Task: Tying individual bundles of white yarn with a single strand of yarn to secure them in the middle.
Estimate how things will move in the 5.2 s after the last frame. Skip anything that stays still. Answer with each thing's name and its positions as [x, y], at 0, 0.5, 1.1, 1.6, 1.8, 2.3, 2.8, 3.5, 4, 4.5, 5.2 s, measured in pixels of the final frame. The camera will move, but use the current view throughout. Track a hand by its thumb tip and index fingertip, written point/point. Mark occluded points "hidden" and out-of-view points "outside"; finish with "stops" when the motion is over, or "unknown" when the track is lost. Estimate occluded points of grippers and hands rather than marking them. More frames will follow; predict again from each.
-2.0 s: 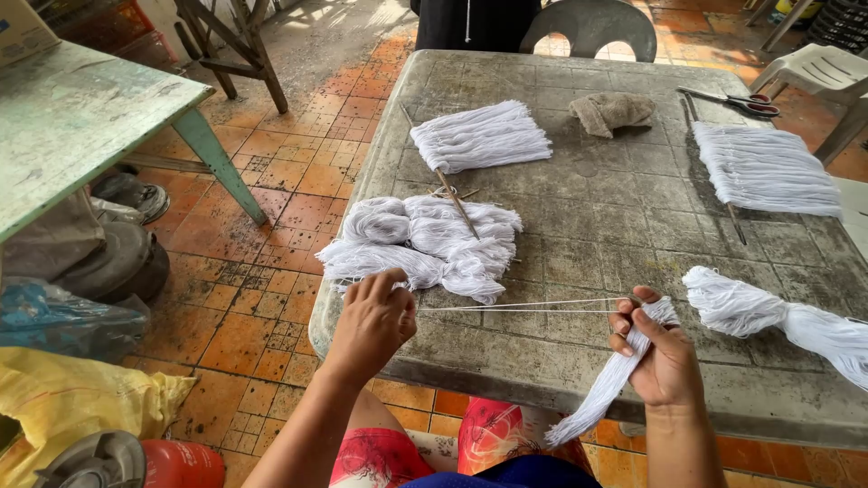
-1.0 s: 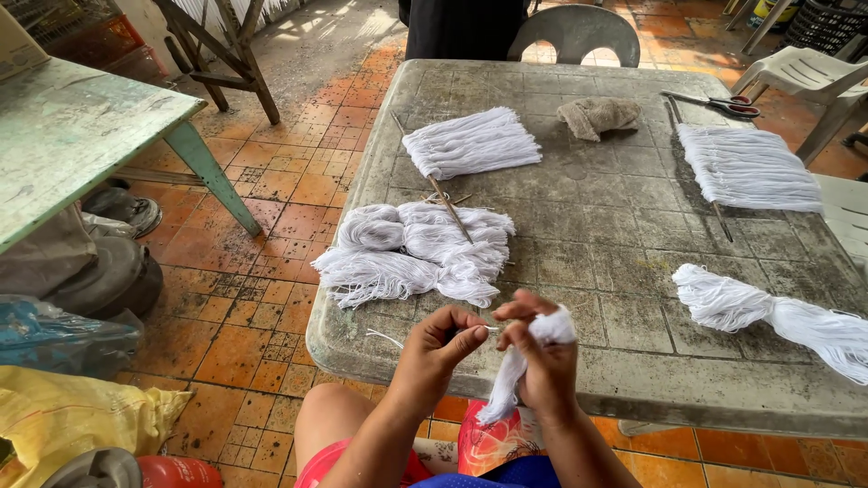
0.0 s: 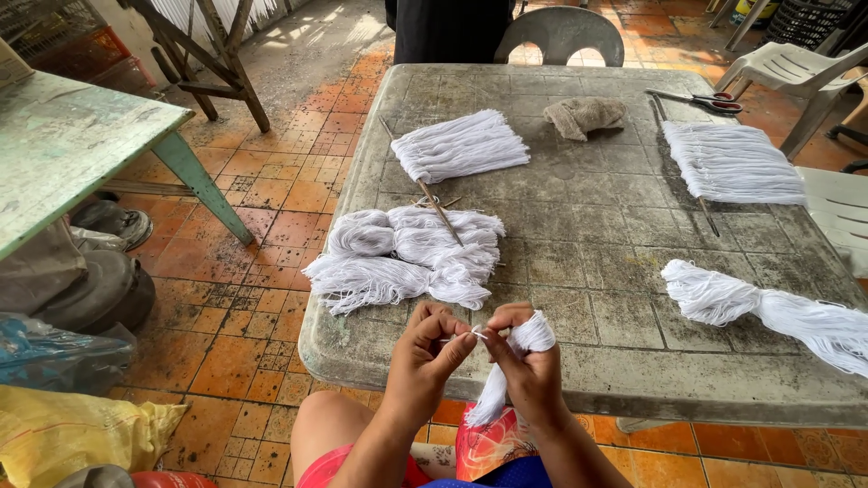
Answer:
white yarn bundle: [515, 352] [509, 356] [669, 344] [578, 336] [560, 339] [664, 314] [576, 336] [577, 348] [576, 348] [613, 312] [510, 326]
left hand: [473, 336]/[469, 338] [481, 341]/[481, 337] [460, 315]/[459, 316] [480, 302]/[474, 300] [478, 302]/[474, 300] [462, 284]/[464, 270] [505, 347]/[515, 353] [376, 327]/[373, 326] [402, 337]/[396, 340] [369, 317]/[368, 315] [460, 339]/[466, 318]
right hand: [487, 333]/[491, 329] [527, 325]/[524, 334] [777, 298]/[802, 262] [509, 303]/[503, 295] [486, 303]/[482, 294] [680, 284]/[688, 279] [540, 338]/[530, 333] [553, 320]/[551, 324] [552, 318]/[550, 322] [603, 277]/[598, 277] [457, 332]/[463, 326]

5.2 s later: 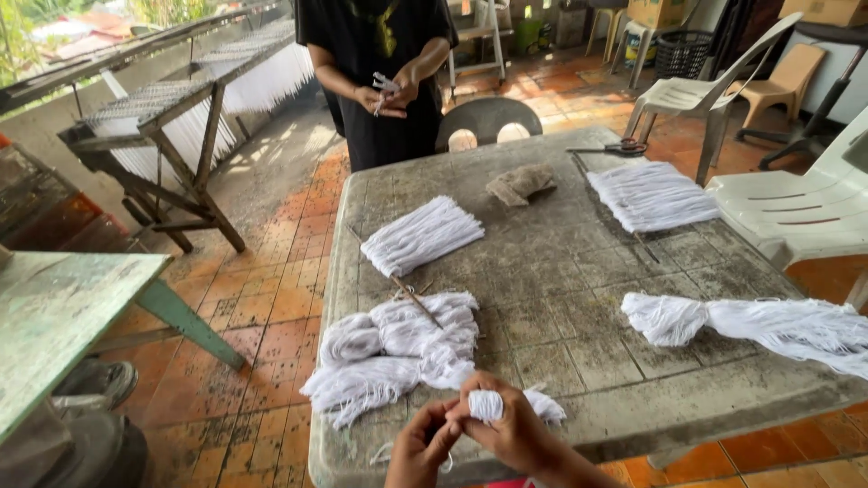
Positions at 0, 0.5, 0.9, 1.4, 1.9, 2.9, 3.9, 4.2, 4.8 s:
white yarn bundle: [495, 405] [504, 410] [474, 407] [462, 402] [460, 394] [510, 403] [520, 367] [512, 365] [510, 377]
left hand: [459, 425]/[460, 402] [454, 435]/[451, 436] [426, 414]/[422, 412] [411, 420]/[406, 430] [412, 415]/[411, 424] [456, 451]/[450, 449] [441, 389]/[441, 372] [450, 393]/[435, 359] [447, 397]/[436, 361]
right hand: [451, 423]/[454, 416] [445, 420]/[454, 430] [437, 422]/[444, 424] [416, 416]/[423, 410] [435, 401]/[434, 416] [550, 301]/[529, 283] [480, 380]/[482, 368] [486, 373]/[487, 369] [608, 281]/[605, 279]

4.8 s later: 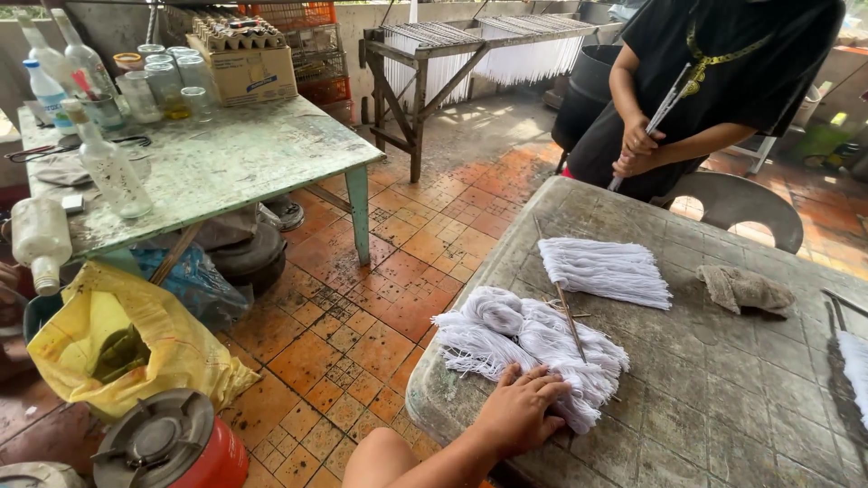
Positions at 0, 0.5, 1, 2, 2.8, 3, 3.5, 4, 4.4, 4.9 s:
white yarn bundle: [632, 456] [625, 464] outside outside outside outside outside [607, 477] [595, 479] [642, 466]
left hand: [565, 422]/[571, 385] [604, 466]/[614, 410] [517, 401]/[516, 410] [497, 402]/[491, 400] [493, 399]/[489, 400] [497, 405]/[487, 398] [584, 464]/[583, 453] [585, 486]/[585, 479] [583, 445]/[570, 445] [597, 443]/[590, 442]
right hand: [798, 457]/[795, 452] [589, 458]/[578, 446] [673, 475]/[671, 481] [675, 475]/[673, 476] [737, 477]/[752, 458] [681, 459]/[687, 453] [593, 456]/[611, 432] [584, 462]/[554, 448] [578, 457]/[573, 450] [601, 441]/[607, 442]

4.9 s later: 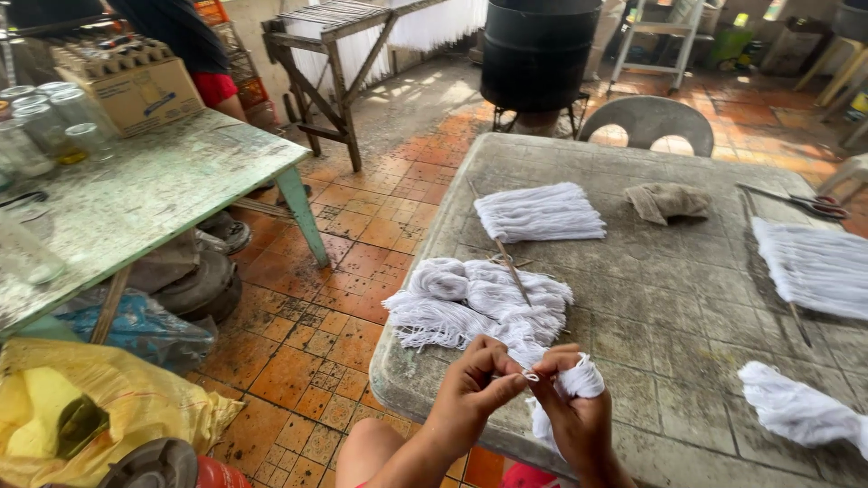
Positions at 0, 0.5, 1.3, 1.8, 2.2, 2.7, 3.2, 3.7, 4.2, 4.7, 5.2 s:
white yarn bundle: [570, 386] [563, 391] [763, 382] [618, 398] [732, 383] [589, 399] [643, 437] [645, 443] [645, 442] [653, 452] [632, 416]
left hand: [525, 378]/[521, 379] [527, 381]/[526, 376] [524, 345]/[523, 343] [524, 351]/[527, 343] [526, 359]/[528, 334] [571, 420]/[578, 366] [459, 368]/[450, 387] [460, 372]/[460, 368] [475, 384]/[471, 382] [471, 389]/[471, 378] [477, 359]/[486, 342]
right hand: [531, 375]/[538, 374] [560, 372]/[558, 378] [715, 349]/[759, 328] [552, 356]/[556, 354] [729, 342]/[742, 341] [555, 405]/[559, 408] [635, 397]/[629, 401] [654, 397]/[647, 402] [648, 397]/[643, 403] [673, 399]/[666, 409] [588, 400]/[595, 397]

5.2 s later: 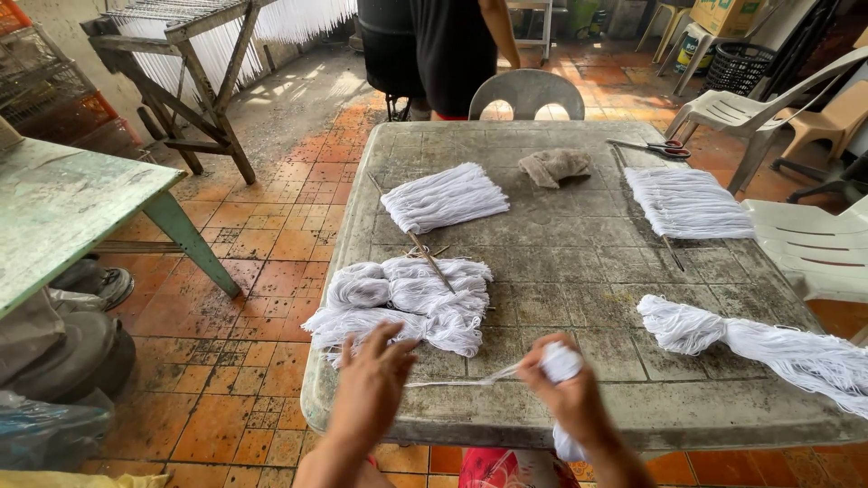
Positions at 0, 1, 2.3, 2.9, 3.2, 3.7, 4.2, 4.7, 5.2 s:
white yarn bundle: [562, 375] [490, 421] [492, 407] [590, 346] [546, 361] [538, 362] [689, 319] [566, 335] [656, 368]
left hand: [411, 362]/[417, 342] [490, 411]/[488, 418] [475, 381]/[473, 384] [453, 344]/[447, 344] [456, 339]/[451, 337] [448, 328]/[448, 320] [445, 330]/[441, 313] [521, 364]/[517, 323] [387, 303]/[395, 308]
right hand: [522, 372]/[527, 367] [480, 394]/[465, 384] [484, 424]/[473, 429] [552, 334]/[547, 322] [481, 333]/[476, 329] [464, 335]/[464, 337] [689, 278]/[690, 277] [531, 328]/[530, 325] [653, 324]/[654, 327]

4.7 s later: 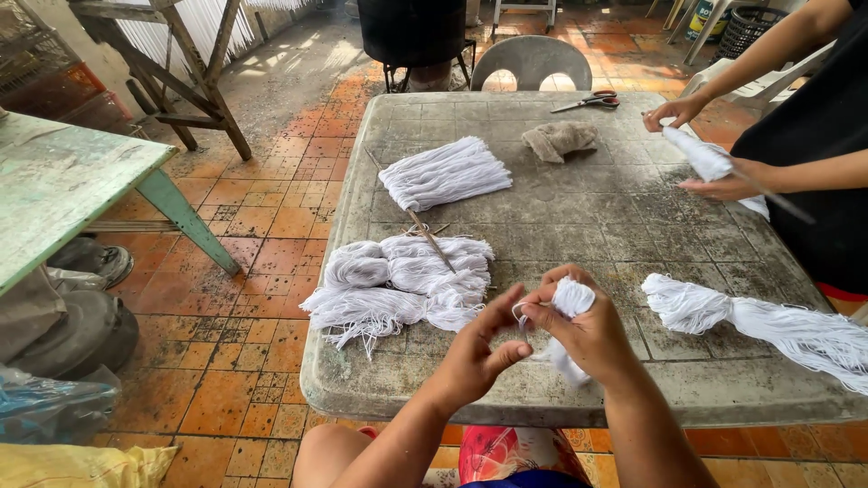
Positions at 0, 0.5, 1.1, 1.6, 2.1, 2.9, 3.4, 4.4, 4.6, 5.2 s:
white yarn bundle: [571, 314] [661, 346] [569, 349] [599, 365] [601, 363] [608, 364] [551, 359] [518, 375] [526, 373] [519, 369]
left hand: [524, 344]/[520, 301] [386, 281]/[394, 286] [499, 340]/[500, 349] [410, 342]/[405, 340] [446, 346]/[434, 346] [420, 349]/[418, 348] [490, 355]/[497, 322] [480, 350]/[478, 346] [482, 360]/[482, 355] [480, 356]/[475, 360]
right hand: [535, 307]/[534, 304] [660, 303]/[661, 305] [547, 340]/[543, 344] [601, 323]/[596, 339] [601, 324]/[596, 335] [626, 323]/[615, 329] [512, 367]/[513, 358] [495, 360]/[492, 357] [498, 357]/[496, 361] [519, 338]/[510, 344]

